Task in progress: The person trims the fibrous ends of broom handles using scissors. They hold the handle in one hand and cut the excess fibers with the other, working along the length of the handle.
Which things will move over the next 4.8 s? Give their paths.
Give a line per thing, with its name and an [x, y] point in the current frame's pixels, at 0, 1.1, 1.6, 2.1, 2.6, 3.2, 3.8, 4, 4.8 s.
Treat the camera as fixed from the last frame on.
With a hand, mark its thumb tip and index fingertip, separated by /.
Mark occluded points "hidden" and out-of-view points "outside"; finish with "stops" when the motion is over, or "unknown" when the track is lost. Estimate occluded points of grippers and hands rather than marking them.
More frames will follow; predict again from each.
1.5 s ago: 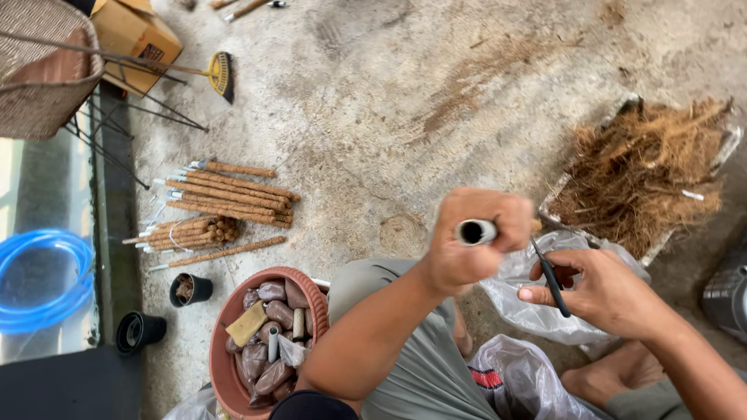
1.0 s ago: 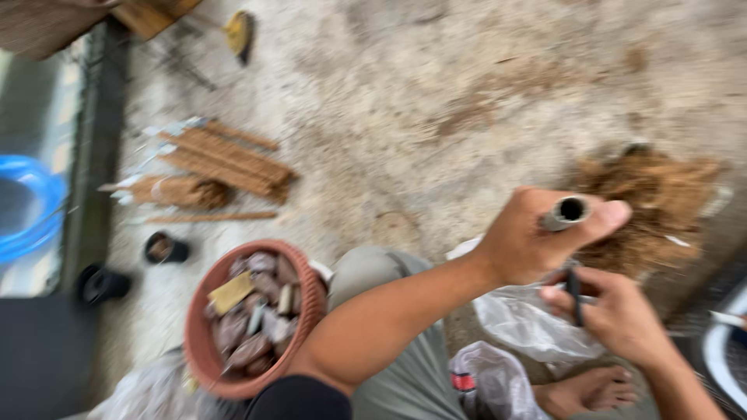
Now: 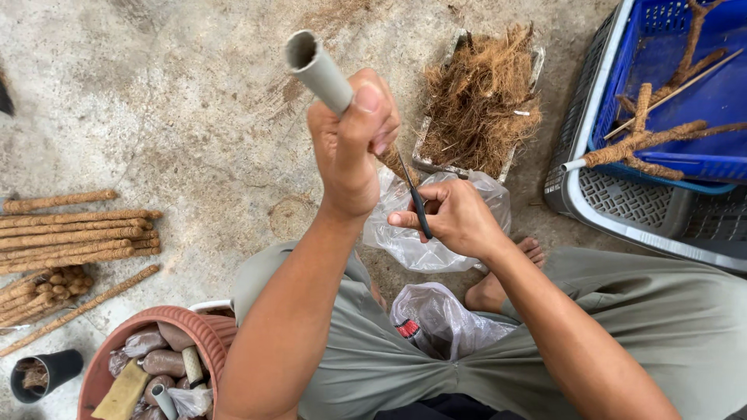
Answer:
gray pipe handle wrapped in brown fiber: [350, 107] [373, 149] [375, 151] [365, 139] [373, 149] [375, 138] [398, 123] [402, 124] [410, 142]
black-handled scissors: [416, 196] [429, 205] [426, 207] [426, 203] [425, 204] [424, 203] [432, 196] [428, 198] [428, 203]
left hand: [369, 97]/[371, 140] [392, 156]/[380, 177] [394, 157]/[380, 179] [384, 141]/[379, 165] [388, 152]/[380, 173] [373, 135]/[384, 163] [390, 128]/[413, 144] [398, 133]/[413, 151] [402, 152]/[410, 166]
right hand: [393, 222]/[416, 229] [405, 232]/[438, 239] [404, 232]/[429, 241] [404, 228]/[427, 237] [404, 235]/[449, 234] [399, 231]/[435, 238] [406, 243]/[432, 219] [401, 247]/[451, 226] [402, 245]/[442, 241]

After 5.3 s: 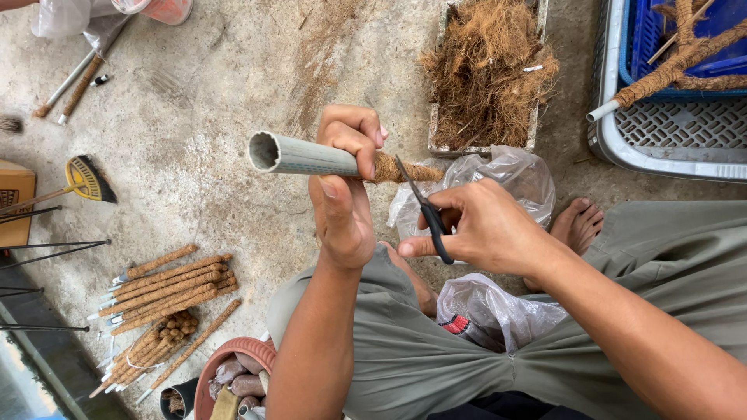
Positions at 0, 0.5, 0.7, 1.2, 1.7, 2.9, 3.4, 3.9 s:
gray pipe handle wrapped in brown fiber: [348, 163] [335, 142] [345, 146] [367, 157] [364, 153] [376, 162] [367, 158] [361, 156]
black-handled scissors: [425, 207] [432, 203] [418, 201] [423, 193] [435, 192] [437, 206] [442, 216] [435, 206]
left hand: [324, 181]/[367, 181] [326, 151]/[340, 132] [356, 149]/[340, 132] [390, 168]/[368, 142] [387, 165]/[366, 141] [413, 179]/[382, 149] [396, 170]/[370, 149] [384, 169]/[361, 147]
right hand: [403, 251]/[453, 240] [407, 250]/[455, 227] [391, 254]/[436, 225] [399, 253]/[427, 221] [407, 242]/[430, 222] [414, 248]/[450, 247] [417, 253]/[447, 243] [410, 243]/[461, 237]

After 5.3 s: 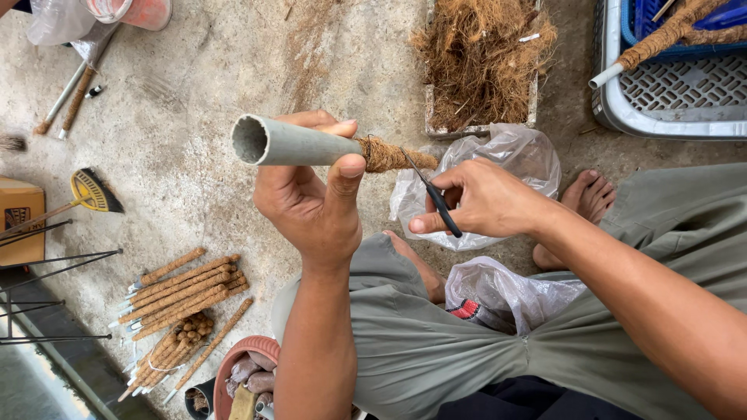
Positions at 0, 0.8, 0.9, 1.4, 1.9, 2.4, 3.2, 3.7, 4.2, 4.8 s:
gray pipe handle wrapped in brown fiber: [342, 150] [337, 148] [336, 148] [335, 149] [321, 143] [317, 178] [314, 201] [298, 194] stops
black-handled scissors: [431, 190] [428, 183] [432, 183] [423, 185] [430, 181] [420, 195] [420, 210] [428, 206] [409, 205] [405, 206]
left hand: [361, 162]/[346, 136] [349, 157]/[348, 133] [345, 157]/[346, 133] [349, 159]/[348, 135] [290, 159]/[333, 139] [291, 200]/[331, 189] [301, 166]/[325, 208] [266, 156]/[307, 203] [256, 152]/[306, 197] [260, 152]/[308, 199]
right hand: [415, 231]/[457, 222] [411, 226]/[466, 213] [413, 221]/[459, 217] [402, 223]/[456, 214] [408, 217]/[438, 218] [402, 233]/[457, 223] [403, 249]/[459, 232] [405, 240]/[449, 236] [388, 239]/[436, 233] [385, 243]/[438, 232]

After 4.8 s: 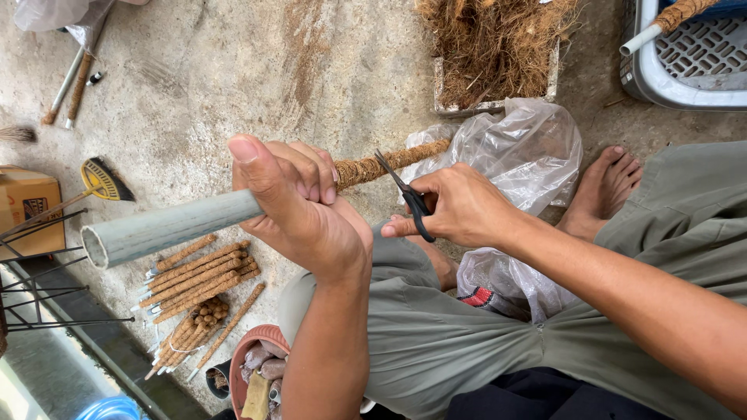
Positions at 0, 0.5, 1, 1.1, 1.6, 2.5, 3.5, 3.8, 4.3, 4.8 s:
gray pipe handle wrapped in brown fiber: [286, 194] [291, 196] [292, 208] [297, 214] [298, 216] [306, 231] [318, 232] [331, 237] [322, 227] [311, 220]
black-handled scissors: [409, 194] [415, 190] [424, 191] [424, 191] [429, 194] [430, 195] [437, 203] [437, 197] [443, 192] [436, 204]
left hand: [237, 154]/[298, 198] [287, 148]/[313, 206] [311, 173]/[323, 222] [318, 184]/[325, 225] [252, 264]/[318, 229] [271, 293]/[318, 240] [306, 286]/[331, 244] [337, 292]/[343, 247] [325, 276]/[350, 223] [312, 217]/[350, 198]
right hand: [388, 233]/[445, 219] [400, 239]/[459, 214] [412, 242]/[467, 212] [412, 241]/[464, 213] [414, 242]/[475, 216] [420, 253]/[477, 223] [431, 259]/[473, 224] [424, 248]/[475, 216] [429, 239]/[482, 214] [423, 254]/[477, 232]

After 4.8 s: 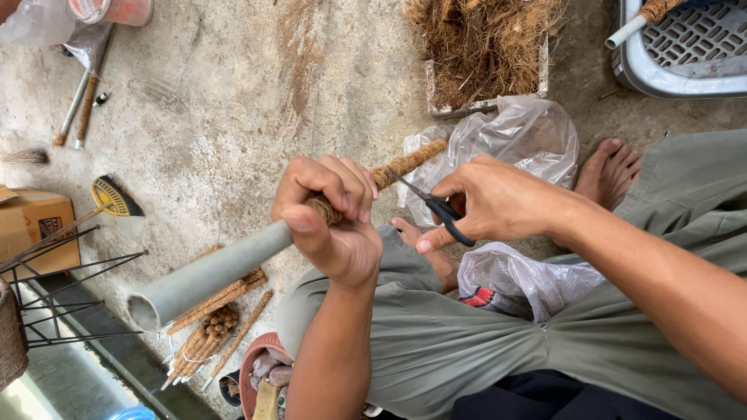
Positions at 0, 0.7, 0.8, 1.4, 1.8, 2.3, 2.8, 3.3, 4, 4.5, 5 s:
gray pipe handle wrapped in brown fiber: [299, 224] [300, 228] [304, 232] [310, 240] [317, 246] [316, 248] [315, 252] [312, 255] [320, 256] [334, 252] [311, 230]
black-handled scissors: [431, 201] [424, 197] [418, 202] [428, 209] [428, 197] [426, 201] [427, 208] [430, 209] [442, 202] [436, 198] [414, 211]
left hand: [297, 221]/[340, 200] [299, 237]/[334, 223] [307, 244]/[338, 227] [295, 270]/[336, 226] [306, 294]/[346, 233] [311, 303]/[344, 232] [310, 310]/[346, 236] [308, 313]/[344, 240] [318, 321]/[352, 248] [337, 305]/[363, 242] [307, 264]/[346, 215]
right hand: [419, 252]/[474, 227] [405, 247]/[464, 227] [404, 252]/[465, 226] [417, 262]/[475, 233] [424, 251]/[475, 213] [427, 257]/[473, 217] [424, 263]/[478, 230] [425, 261]/[480, 233] [435, 254]/[476, 229] [427, 247]/[477, 227] [398, 259]/[457, 238]

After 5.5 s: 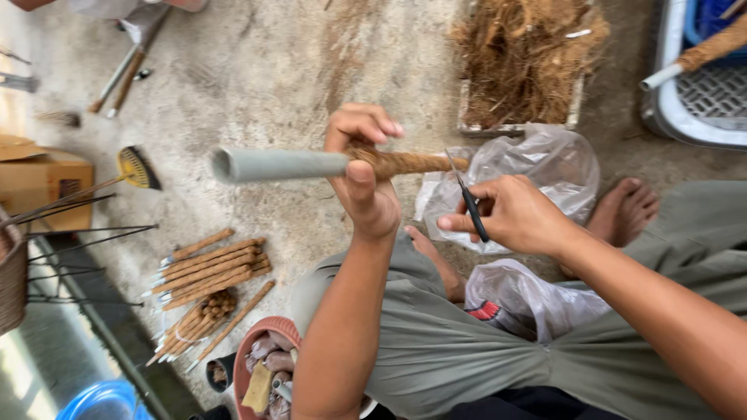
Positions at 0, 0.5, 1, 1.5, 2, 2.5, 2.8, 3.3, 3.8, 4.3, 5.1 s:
gray pipe handle wrapped in brown fiber: [344, 165] [323, 122] [354, 143] [352, 149] [345, 153] [352, 169] [338, 209] [376, 191] [386, 173] [359, 150] [349, 149]
black-handled scissors: [468, 196] [476, 187] [445, 188] [453, 190] [465, 185] [463, 186] [467, 195] [468, 188] [468, 180] [474, 157] [471, 149]
left hand: [374, 178]/[386, 147] [374, 116]/[378, 140] [389, 117]/[383, 149] [388, 118]/[388, 150] [385, 122]/[386, 153] [393, 141]/[393, 165] [384, 182]/[384, 188] [405, 193]/[405, 186] [424, 158]/[405, 167] [389, 130]/[385, 141] [398, 114]/[396, 146]
right hand: [443, 227]/[467, 232] [450, 211]/[468, 216] [423, 218]/[467, 220] [433, 220]/[470, 220] [441, 213]/[477, 219] [445, 215]/[485, 218] [455, 224]/[497, 219] [452, 217]/[490, 209] [452, 209]/[490, 204] [447, 178]/[479, 182] [449, 183]/[497, 178]

